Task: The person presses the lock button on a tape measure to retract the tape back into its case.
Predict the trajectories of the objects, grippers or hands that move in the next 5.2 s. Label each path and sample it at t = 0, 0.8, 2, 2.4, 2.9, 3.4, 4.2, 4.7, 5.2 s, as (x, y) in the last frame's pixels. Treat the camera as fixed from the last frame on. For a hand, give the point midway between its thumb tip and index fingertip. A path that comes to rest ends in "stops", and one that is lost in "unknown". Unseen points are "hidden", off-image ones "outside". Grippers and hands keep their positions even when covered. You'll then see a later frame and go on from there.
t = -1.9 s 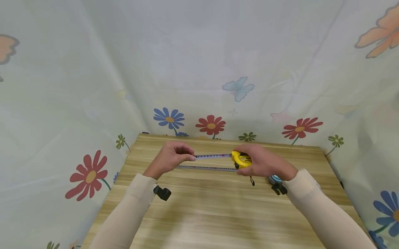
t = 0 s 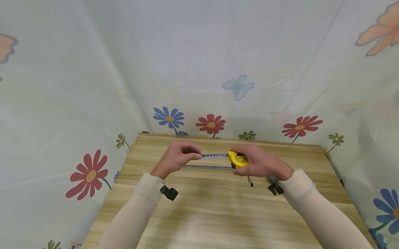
yellow tape measure: (238, 160) (238, 161) (237, 161) (235, 161) (233, 161) (232, 161) (229, 163) stops
left hand: (198, 154) (200, 155) (203, 155) (203, 155) (204, 155) stops
right hand: (226, 164) (226, 165) (225, 165) (223, 165) (221, 165) (220, 166) (219, 168) stops

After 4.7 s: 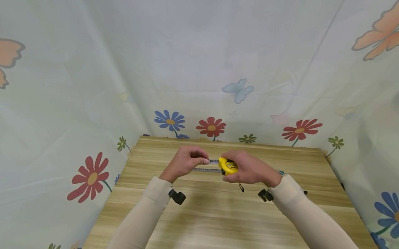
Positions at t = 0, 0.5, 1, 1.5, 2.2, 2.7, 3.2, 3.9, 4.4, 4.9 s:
yellow tape measure: (228, 166) (227, 166) (226, 166) (224, 168) (222, 170) (218, 170) (214, 179) (204, 198) (195, 202) (195, 203)
left hand: (206, 159) (207, 159) (207, 159) (208, 159) (205, 161) (203, 159) (200, 166) (193, 184) (188, 187) (188, 195)
right hand: (217, 170) (216, 171) (215, 171) (213, 171) (210, 173) (207, 172) (201, 181) (193, 198) (187, 201) (187, 202)

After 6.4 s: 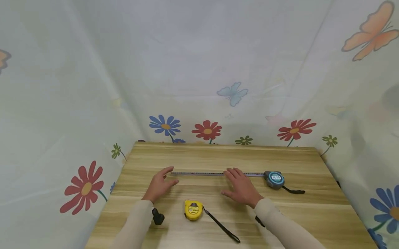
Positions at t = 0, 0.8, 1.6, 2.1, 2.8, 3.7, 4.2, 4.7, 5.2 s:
blue and grey tape measure: (274, 179) (271, 177) (271, 178) (272, 178) (279, 171) (290, 162) stops
left hand: (173, 172) (170, 170) (170, 172) (170, 173) (165, 166) (156, 154) (152, 152) stops
right hand: (219, 180) (260, 175) (261, 176) (261, 177) (265, 171) (272, 162) (272, 163) (274, 163) (275, 162)

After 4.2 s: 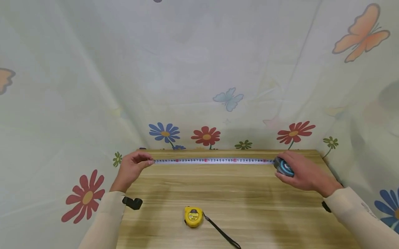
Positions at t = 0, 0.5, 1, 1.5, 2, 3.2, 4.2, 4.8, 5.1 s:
blue and grey tape measure: (284, 167) (286, 166) (287, 165) (284, 164) (284, 164) (283, 163) (280, 162) stops
left hand: (151, 159) (150, 159) (151, 159) (152, 159) (152, 159) (155, 158) (158, 159) stops

